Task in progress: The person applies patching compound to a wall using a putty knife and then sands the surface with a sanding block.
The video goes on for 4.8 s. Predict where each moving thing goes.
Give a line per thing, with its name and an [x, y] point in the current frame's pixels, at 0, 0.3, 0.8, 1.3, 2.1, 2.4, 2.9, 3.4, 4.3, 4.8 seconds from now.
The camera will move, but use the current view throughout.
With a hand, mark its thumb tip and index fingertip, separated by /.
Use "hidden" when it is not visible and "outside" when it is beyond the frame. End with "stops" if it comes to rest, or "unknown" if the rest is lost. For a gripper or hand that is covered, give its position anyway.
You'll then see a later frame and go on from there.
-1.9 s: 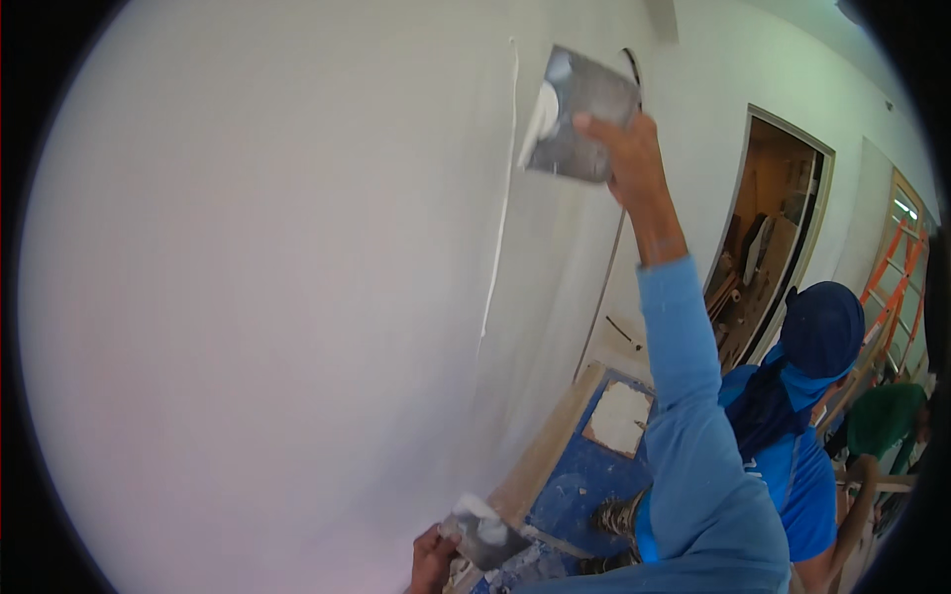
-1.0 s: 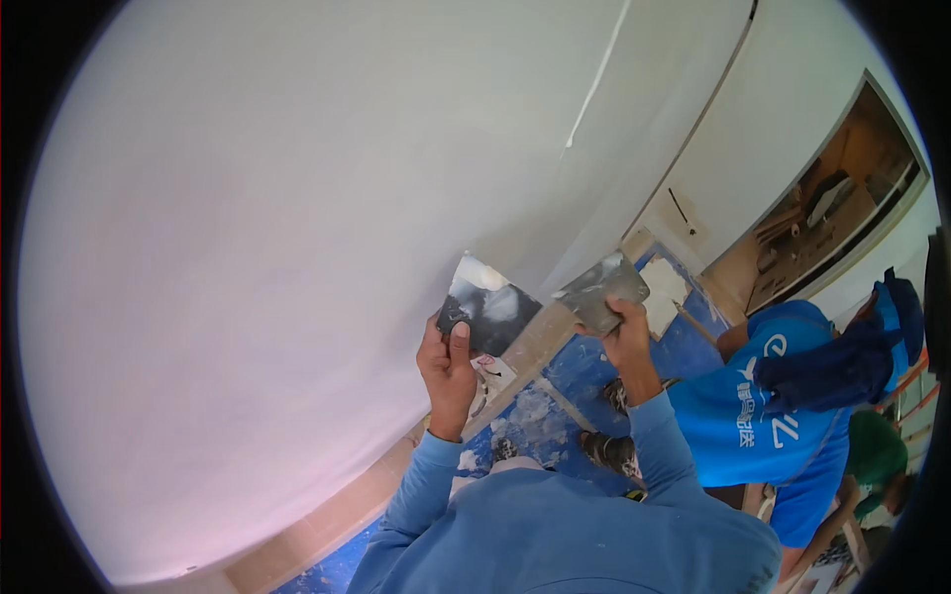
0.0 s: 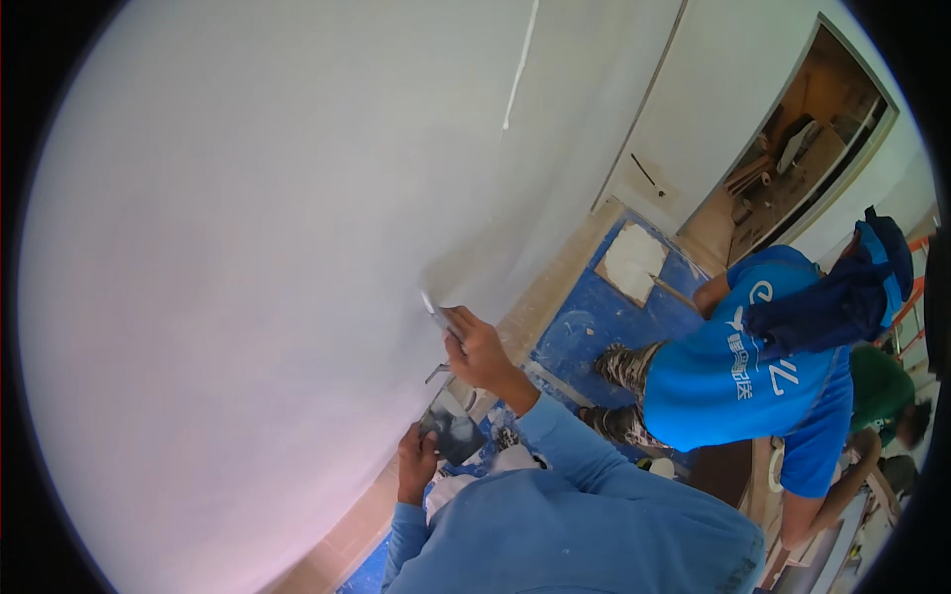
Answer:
steel putty scraper blade: [440, 315] [524, 258] [526, 210] [587, 116] hidden hidden hidden [590, 227] [579, 568] outside
steel scraper blade with putty blob: [452, 431] [467, 423] [448, 440] [460, 458] [458, 460] [442, 435] [437, 429] [495, 370] [573, 502] [525, 582]
left hand: [435, 436]/[433, 422] [446, 428]/[446, 417] [430, 447]/[429, 435] [439, 464]/[443, 460] [433, 475]/[438, 469] [423, 457]/[428, 449] [411, 440]/[419, 434] [456, 368]/[477, 349] [567, 489]/[588, 476] [531, 572]/[536, 572]
right hand: [456, 328]/[454, 305] [532, 258]/[527, 254] [535, 194]/[530, 187] [605, 88]/[591, 80] unknown

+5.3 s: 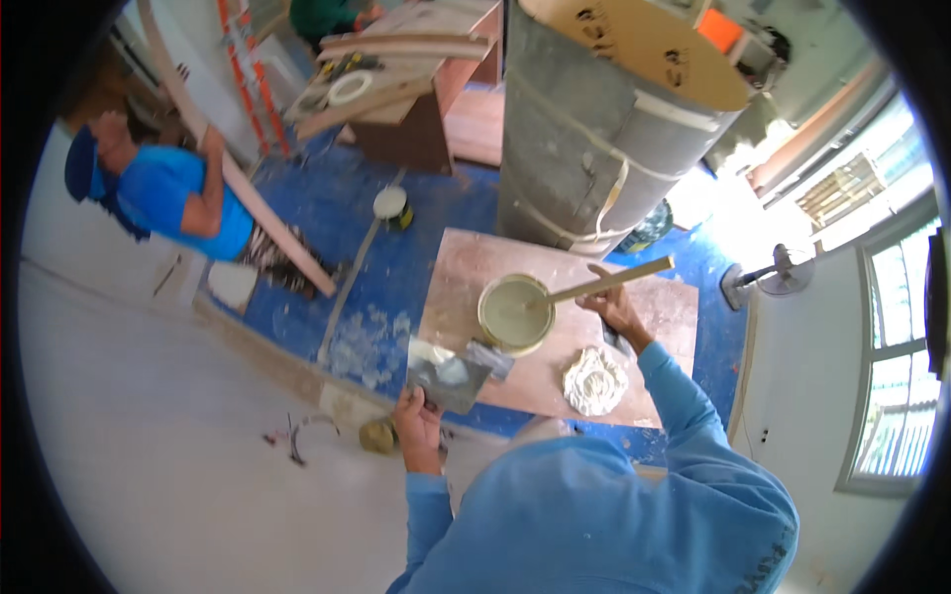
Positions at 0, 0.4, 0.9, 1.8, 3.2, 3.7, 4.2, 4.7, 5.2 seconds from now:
steel putty scraper blade: [612, 330] [586, 285] [613, 319] [629, 375] [643, 378] [633, 384] [629, 381] [638, 370] [596, 309]
steel scraper blade with putty blob: [446, 376] [519, 394] [515, 353] stops
long wooden stirring stick: [602, 284] [567, 241] [586, 253] stops
left hand: [419, 388]/[420, 378] [484, 403]/[486, 391] [490, 367]/[489, 360] [637, 497]/[628, 492] [678, 448]/[683, 436] [651, 477]/[663, 461] [649, 499]/[665, 475] [591, 451]/[596, 432] [498, 361]/[494, 359]
right hand: [582, 298]/[590, 275] [542, 260]/[542, 268] [570, 289]/[570, 270] [593, 365]/[595, 358] [609, 359]/[611, 361] [604, 361]/[607, 365] [604, 357]/[606, 358] [602, 346]/[601, 336] [554, 275]/[552, 275]

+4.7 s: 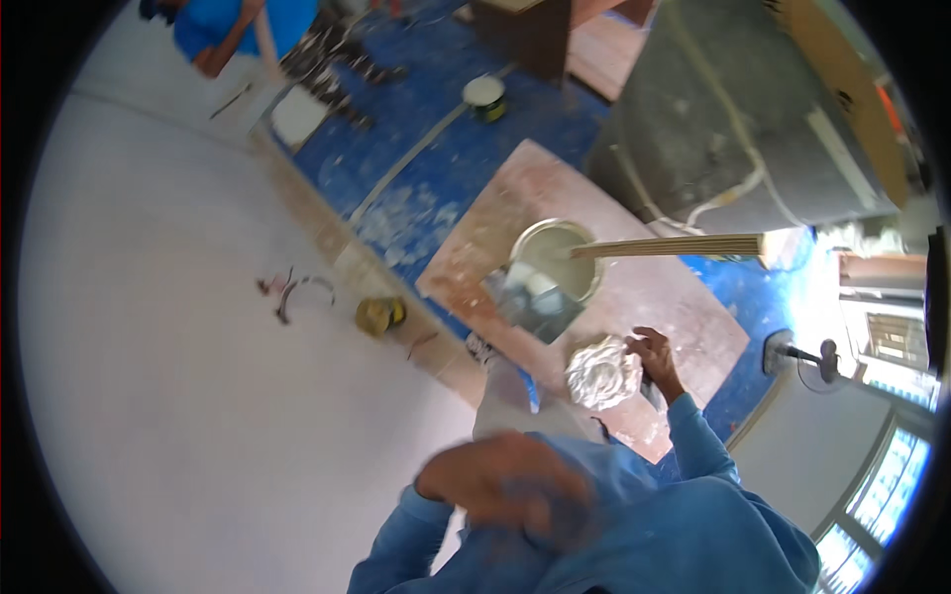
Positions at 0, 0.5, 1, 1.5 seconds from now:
steel putty scraper blade: [651, 389] [648, 309] [623, 332] [714, 378]
steel scraper blade with putty blob: [539, 303] [540, 299] [524, 323] [531, 309]
long wooden stirring stick: [669, 247] [680, 248] [672, 281] [742, 316]
left hand: [544, 491]/[564, 468] [515, 304]/[513, 298] [495, 329]/[496, 312] [504, 314]/[506, 301]
right hand: [631, 343]/[635, 331] [622, 246]/[620, 243] [614, 268]/[612, 273] [698, 300]/[693, 294]

